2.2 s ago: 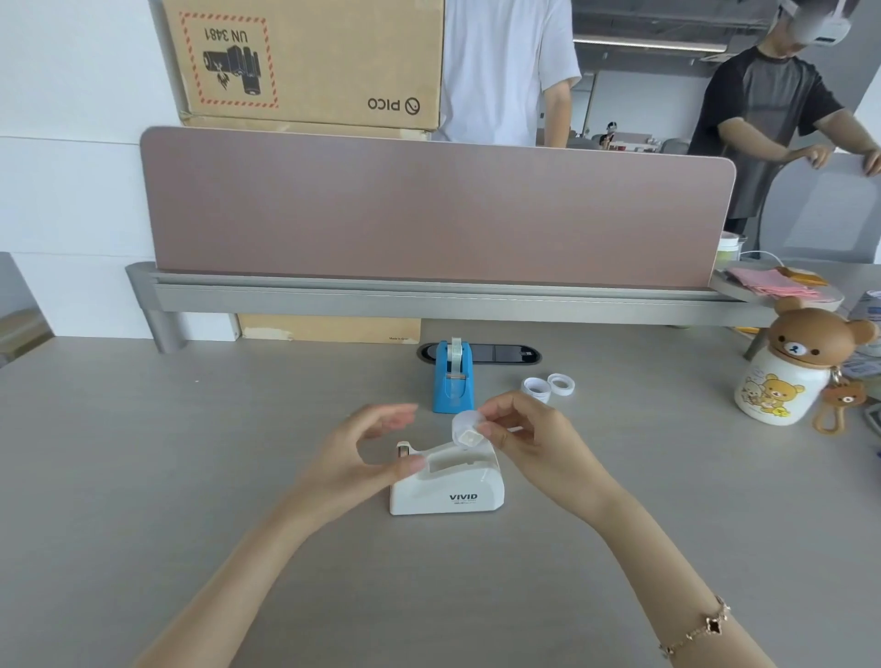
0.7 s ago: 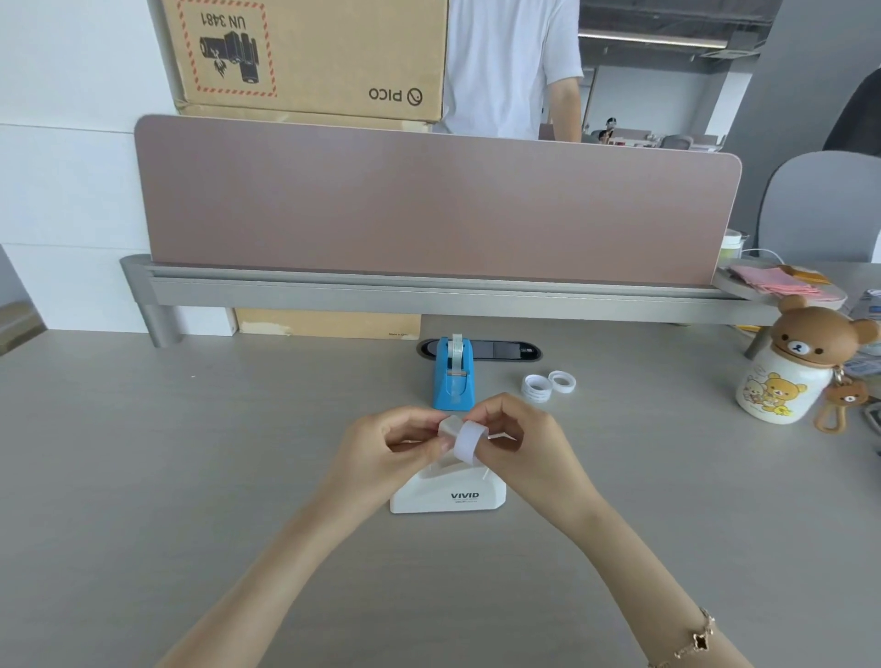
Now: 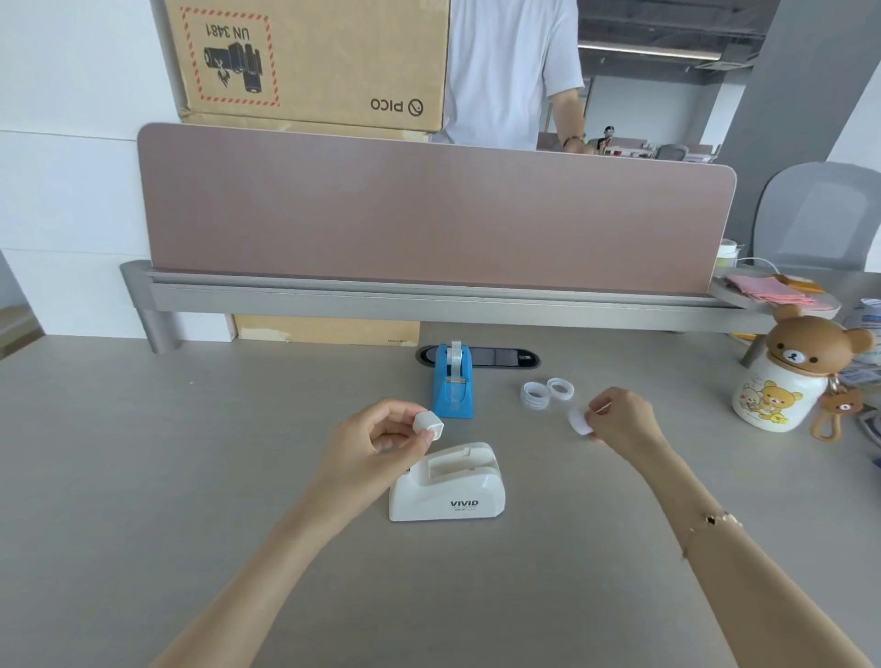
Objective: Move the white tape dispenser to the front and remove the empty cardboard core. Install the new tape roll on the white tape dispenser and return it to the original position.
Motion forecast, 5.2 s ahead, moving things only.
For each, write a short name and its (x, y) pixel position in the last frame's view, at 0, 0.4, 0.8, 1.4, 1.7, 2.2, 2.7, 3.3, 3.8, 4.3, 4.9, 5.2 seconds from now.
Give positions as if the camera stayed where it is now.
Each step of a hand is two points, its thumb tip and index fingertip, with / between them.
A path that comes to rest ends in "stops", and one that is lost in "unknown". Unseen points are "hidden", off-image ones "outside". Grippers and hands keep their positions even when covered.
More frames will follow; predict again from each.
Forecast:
small white plastic spindle: (428, 426) (421, 418) (425, 422) (427, 414) (428, 420) (445, 440) (468, 444) (461, 441) (466, 445) (488, 425) (478, 430) (474, 437)
clear tape roll: (534, 395) (534, 395) (535, 394) (527, 404) (485, 429) (463, 444) (471, 441) (462, 442) (471, 444) (497, 429) (484, 437) (480, 444)
left hand: (430, 432)/(431, 419) (425, 426)/(426, 415) (429, 430)/(427, 411) (418, 407)/(429, 386) (422, 412)/(427, 396) (438, 419)/(449, 417) (447, 416)/(463, 425) (446, 416)/(458, 422) (422, 428)/(448, 426) (433, 437)/(446, 421) (480, 473)/(452, 439) (468, 465)/(444, 442)
right hand: (597, 418)/(590, 418) (594, 388)/(596, 406) (530, 404)/(531, 378) (517, 409)/(530, 389) (476, 448)/(488, 413) (444, 469)/(457, 426) (445, 467)/(464, 428) (459, 454)/(457, 420) (466, 448)/(469, 424) (484, 424)/(493, 403) (476, 427)/(469, 430) (472, 436)/(462, 439)

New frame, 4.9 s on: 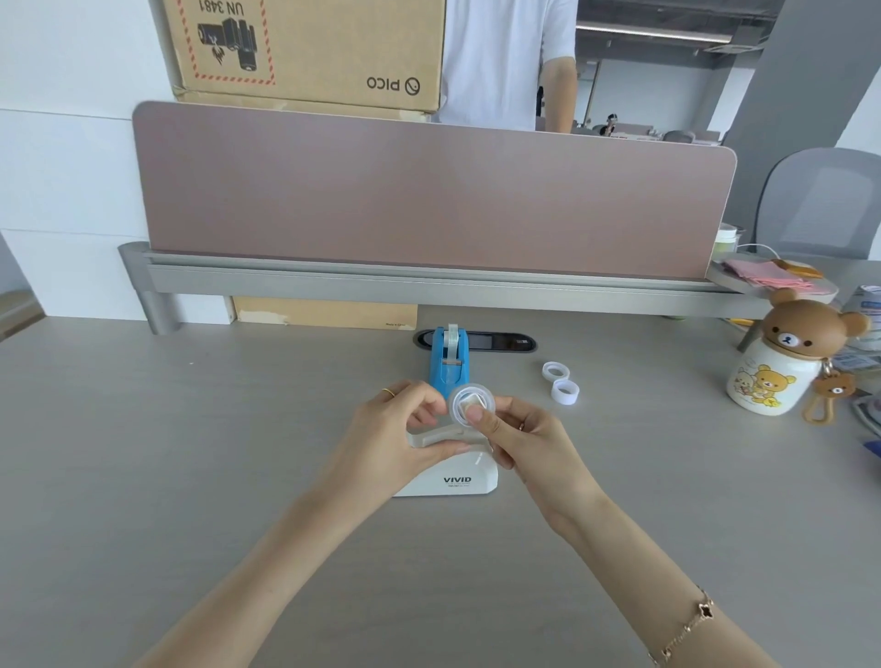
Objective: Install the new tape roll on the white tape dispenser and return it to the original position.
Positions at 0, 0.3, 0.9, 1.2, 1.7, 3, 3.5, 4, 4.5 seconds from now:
small white plastic spindle: (471, 408) (467, 414) (468, 417) (470, 413) (463, 421) (485, 423) (480, 428) (462, 433) (464, 440)
clear tape roll: (471, 406) (467, 413) (468, 415) (470, 412) (463, 414) (487, 416) (482, 420) (462, 425) (464, 432)
left hand: (472, 449)/(445, 416) (461, 441)/(437, 419) (443, 423)/(446, 405) (442, 415)/(449, 398) (437, 425)/(442, 407) (406, 401)/(410, 399) (396, 406)/(399, 404) (374, 406)/(376, 410) (380, 421)/(381, 424)
right hand: (469, 405)/(463, 409) (464, 412)/(456, 417) (466, 417)/(455, 424) (464, 416)/(463, 416) (458, 421)/(467, 410) (485, 424)/(485, 408) (483, 427)/(481, 412) (468, 431)/(460, 415) (473, 435)/(451, 415)

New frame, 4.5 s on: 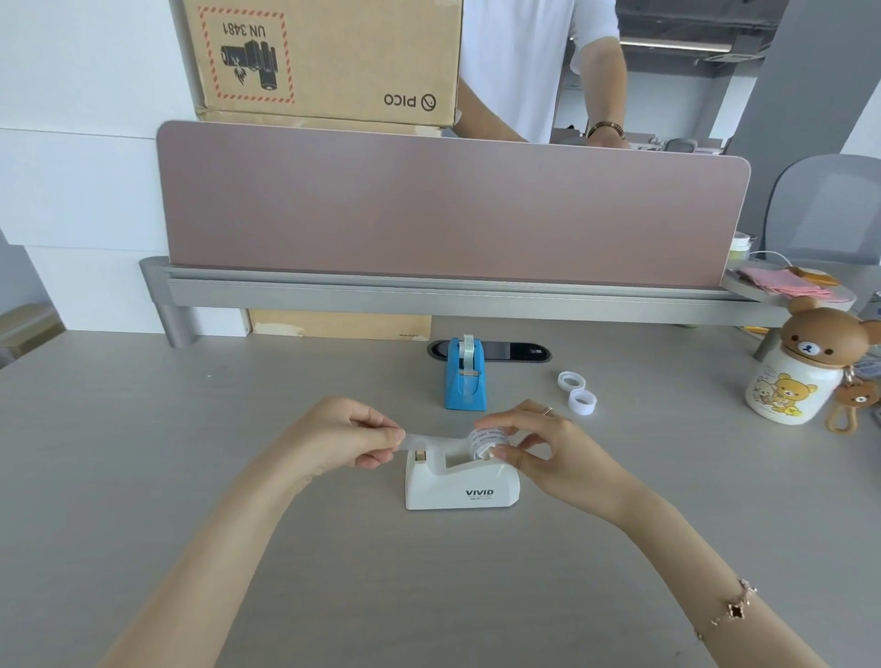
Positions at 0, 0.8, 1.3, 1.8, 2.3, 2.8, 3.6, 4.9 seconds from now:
white tape dispenser: (463, 478) (463, 478) (463, 478) (464, 478) (464, 477) (467, 475) (467, 466) (412, 411)
clear tape roll: (486, 443) (481, 451) (479, 450) (479, 450) (481, 447) (481, 443) (469, 432) (413, 386)
left hand: (401, 433)/(403, 436) (394, 445)/(393, 448) (392, 444)/(393, 449) (395, 460)/(397, 465) (408, 472)/(400, 458) (443, 480)/(422, 474) (464, 498)/(470, 433) (405, 454)/(413, 402)
right hand: (494, 447)/(473, 427) (478, 469)/(468, 432) (482, 471)/(470, 431) (481, 469)/(469, 431) (489, 462)/(470, 420) (495, 455)/(486, 411) (489, 454)/(474, 439) (426, 431)/(432, 445)

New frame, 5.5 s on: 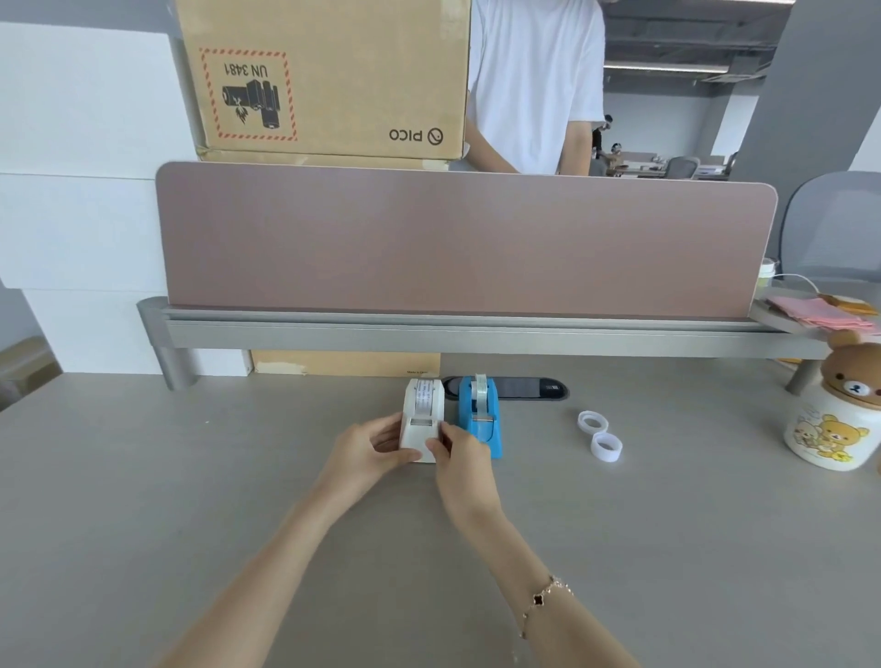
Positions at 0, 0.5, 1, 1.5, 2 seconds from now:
left hand: (419, 462)/(421, 415) (425, 457)/(419, 403) (429, 450)/(421, 397) stops
right hand: (437, 438)/(428, 451) (487, 448)/(507, 411) (485, 450)/(491, 414) stops

